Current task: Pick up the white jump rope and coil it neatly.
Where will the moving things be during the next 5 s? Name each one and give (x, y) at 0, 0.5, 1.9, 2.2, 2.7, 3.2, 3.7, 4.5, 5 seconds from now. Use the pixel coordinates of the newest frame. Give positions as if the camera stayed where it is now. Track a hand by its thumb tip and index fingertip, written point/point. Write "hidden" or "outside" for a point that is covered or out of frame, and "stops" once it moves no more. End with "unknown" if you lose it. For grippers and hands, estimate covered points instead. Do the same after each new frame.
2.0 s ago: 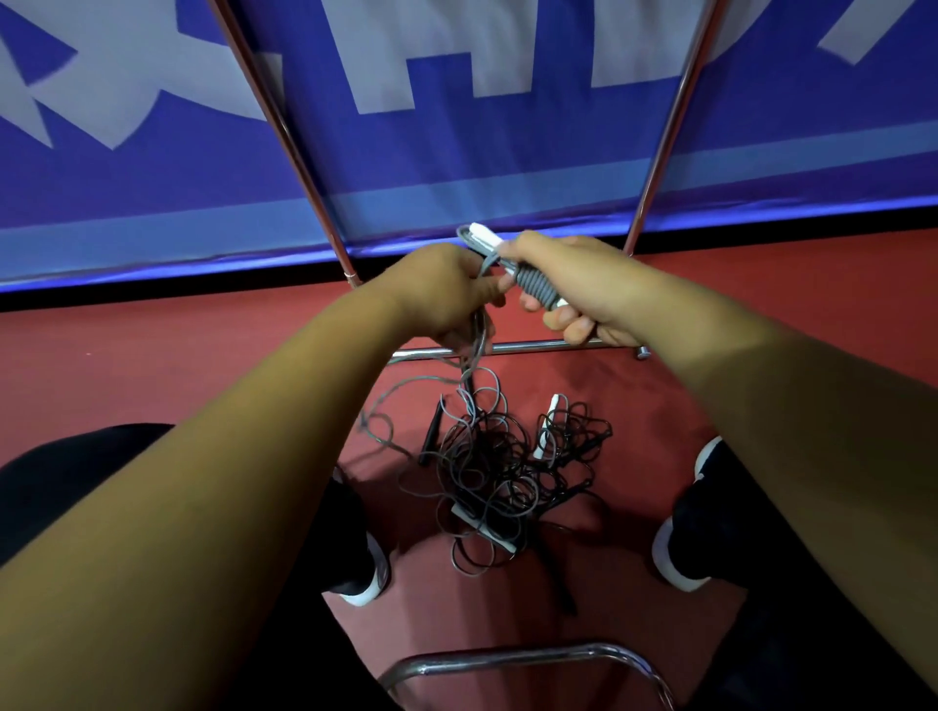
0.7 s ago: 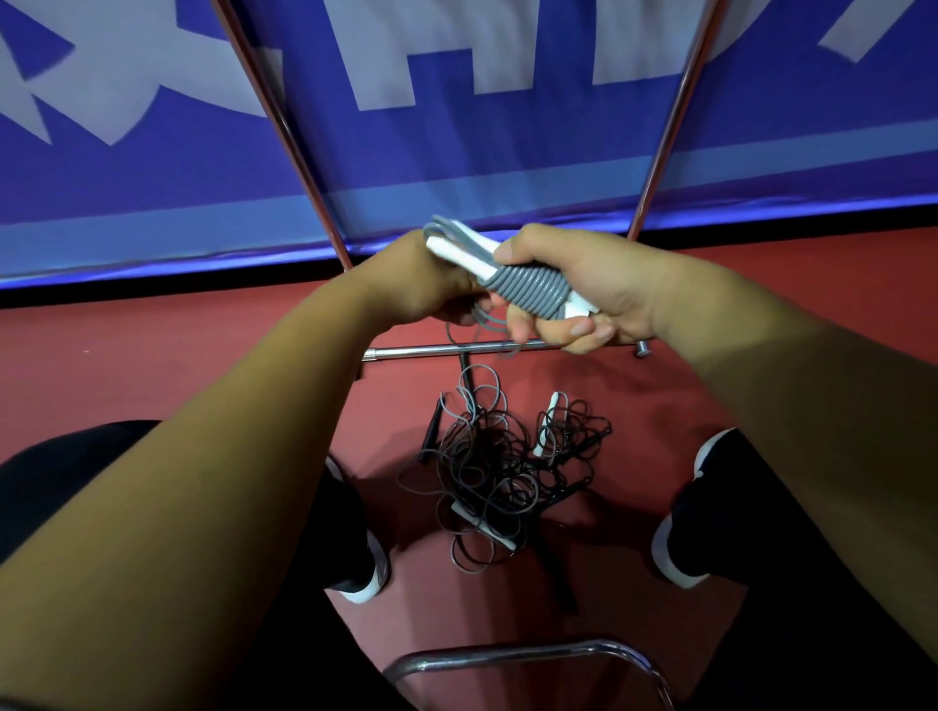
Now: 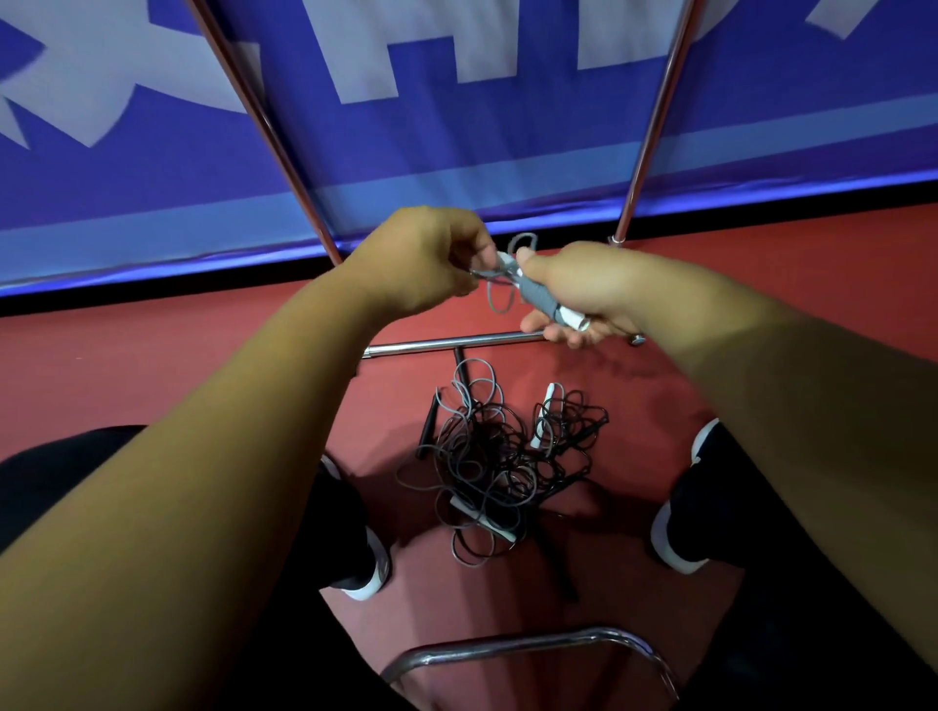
white-handled jump rope with gray cord: (533, 293) (522, 260) (524, 304) (534, 341) (514, 253) (537, 269) (527, 254) (523, 258) (522, 266)
left hand: (467, 287)/(487, 264) (485, 265)/(484, 290) (462, 301)/(481, 310) (483, 301)/(497, 286) (486, 292)/(489, 307) (487, 200)/(492, 256) (494, 280)/(496, 297) (484, 185)/(497, 224) (482, 213)/(486, 226)
right hand: (516, 250)/(523, 298) (500, 198)/(502, 255) (483, 283)/(486, 334) (495, 333)/(504, 368) (504, 265)/(527, 290) (509, 245)/(518, 261) (492, 210)/(497, 252) (493, 206)/(489, 262) (496, 204)/(474, 268)

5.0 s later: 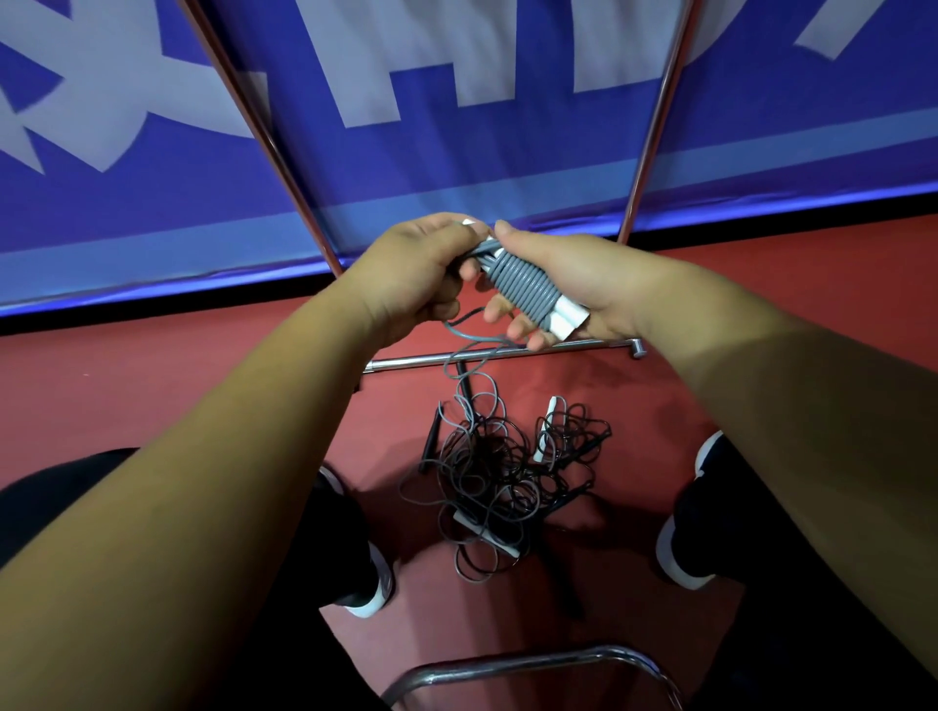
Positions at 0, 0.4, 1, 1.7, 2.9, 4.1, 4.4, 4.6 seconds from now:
white-handled jump rope with gray cord: (520, 284) (527, 277) (515, 287) (514, 346) (532, 284) (552, 254) (538, 269) (533, 279)
left hand: (481, 234)/(485, 247) (489, 225)/(485, 286) (475, 314)/(483, 340) (482, 287)/(489, 283) (520, 299)/(473, 305) (496, 330)/(425, 353) (462, 289)/(384, 271) (470, 302)/(435, 286)
right hand: (495, 225)/(474, 287) (494, 217)/(495, 277) (477, 245)/(484, 287) (473, 327)/(466, 364) (505, 224)/(505, 262) (534, 195)/(528, 236) (514, 212)/(505, 252) (504, 221)/(498, 264)

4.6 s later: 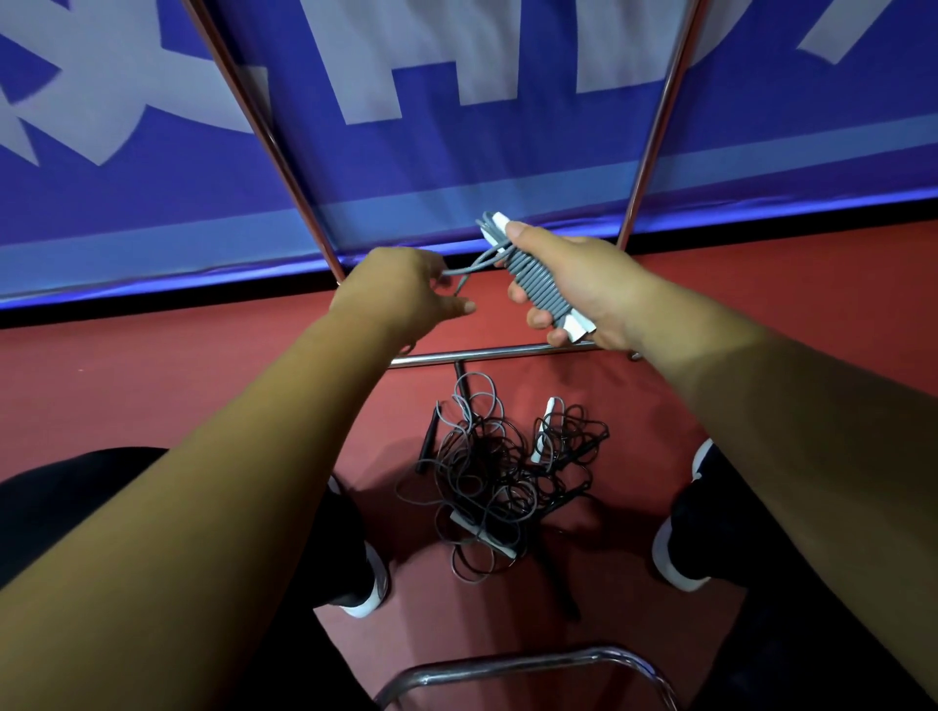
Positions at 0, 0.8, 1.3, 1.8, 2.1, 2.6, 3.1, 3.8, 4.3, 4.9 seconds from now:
white-handled jump rope with gray cord: (535, 280) (552, 274) (554, 267) (560, 270) (568, 274) (537, 291) (527, 381) (543, 300) (542, 277) (530, 305)
left hand: (470, 302)/(435, 286) (479, 214)/(472, 222) (516, 332)/(508, 325) (498, 292)/(463, 314) (522, 273)/(495, 313) (460, 332)/(446, 351) (482, 306)/(467, 324) (496, 284)/(481, 311) (496, 270)/(508, 270) (486, 315)/(486, 327)
right hand: (506, 221)/(500, 264) (526, 216)/(525, 256) (528, 207)/(525, 248) (540, 210)/(537, 252) (550, 218)/(546, 263) (503, 249)/(499, 298) (477, 363)/(481, 404) (515, 252)/(510, 290) (511, 211)/(506, 251) (487, 254)/(492, 298)

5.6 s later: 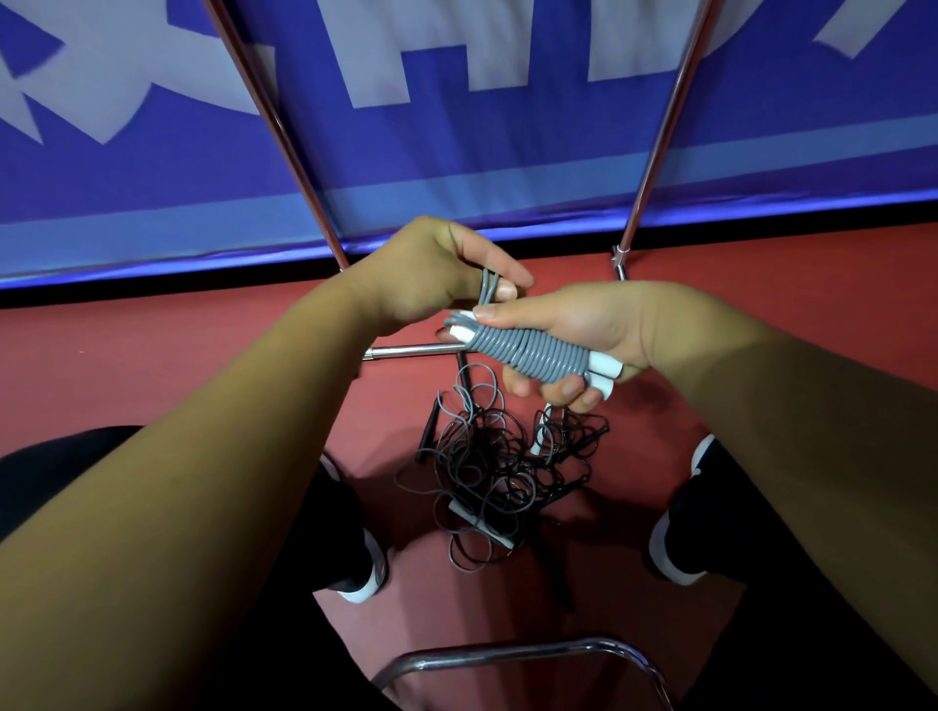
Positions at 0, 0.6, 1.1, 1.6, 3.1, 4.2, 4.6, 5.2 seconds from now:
white-handled jump rope with gray cord: (531, 352) (551, 315) (549, 294) (547, 278) (527, 317) (537, 307) stops
left hand: (502, 297)/(517, 282) (482, 291)/(500, 266) (499, 223)/(505, 259) (492, 256)/(488, 264) (449, 247)/(462, 241) (479, 256)/(482, 222) (483, 249)/(477, 245) (489, 245)/(480, 224)
right hand: (468, 315)/(462, 369) (513, 289)/(522, 304) (519, 220)/(511, 250) (524, 205)/(516, 245) (487, 262)/(485, 301) (495, 241)/(495, 277) (494, 239)/(488, 276) (498, 236)/(497, 266)

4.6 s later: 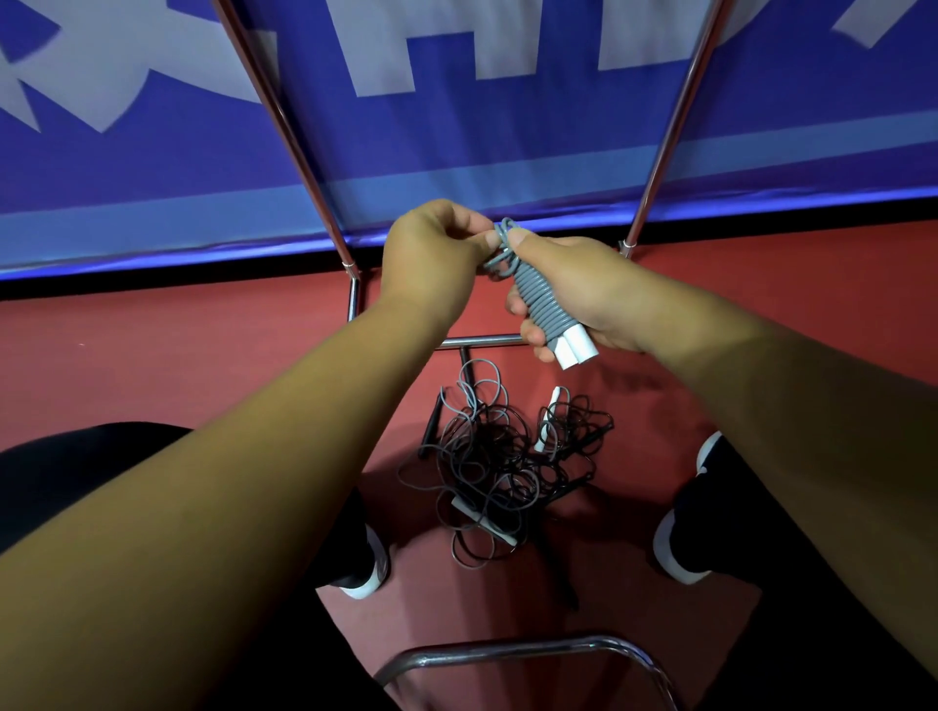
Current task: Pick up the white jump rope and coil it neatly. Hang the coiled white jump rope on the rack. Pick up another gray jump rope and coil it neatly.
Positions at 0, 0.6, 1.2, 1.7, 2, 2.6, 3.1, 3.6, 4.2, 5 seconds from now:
white-handled jump rope with gray cord: (542, 299) (545, 296) (536, 263) (496, 291) (496, 278) (458, 10) outside outside outside outside
left hand: (491, 242)/(485, 238) (498, 238)/(488, 217) (492, 167)/(487, 181) (489, 186)/(471, 199) (472, 125)/(448, 147) outside unknown
right hand: (503, 231)/(496, 270) (507, 229)/(505, 260) (493, 252)/(515, 279) (492, 255)/(500, 240) (475, 175)/(483, 184) outside unknown

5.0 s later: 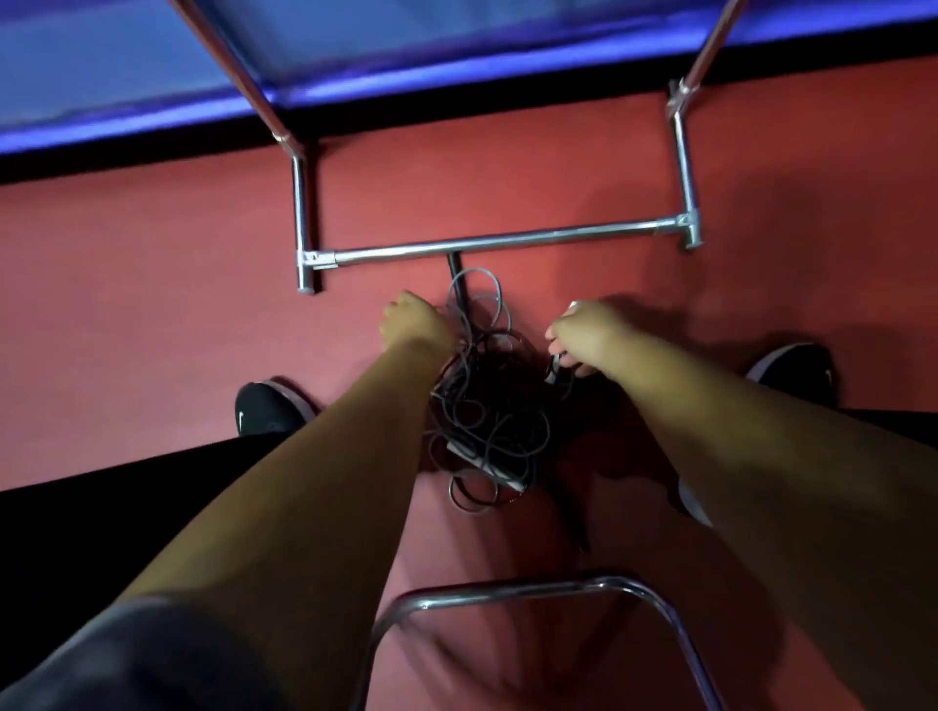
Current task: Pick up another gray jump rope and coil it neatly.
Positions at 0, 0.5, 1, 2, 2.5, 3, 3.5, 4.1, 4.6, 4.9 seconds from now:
black-handled jump rope with gray cord: (444, 367) (426, 345) (427, 298) hidden (741, 135) (809, 170) (737, 62) (773, 7) (606, 227) (725, 42)
left hand: (445, 307)/(409, 313) (430, 361)/(422, 350) (438, 331)/(441, 323) outside outside outside outside/(556, 10) outside outside (437, 130)/(543, 99)
right hand: (558, 334)/(548, 344) (518, 342)/(512, 343) (447, 261)/(449, 285) unknown

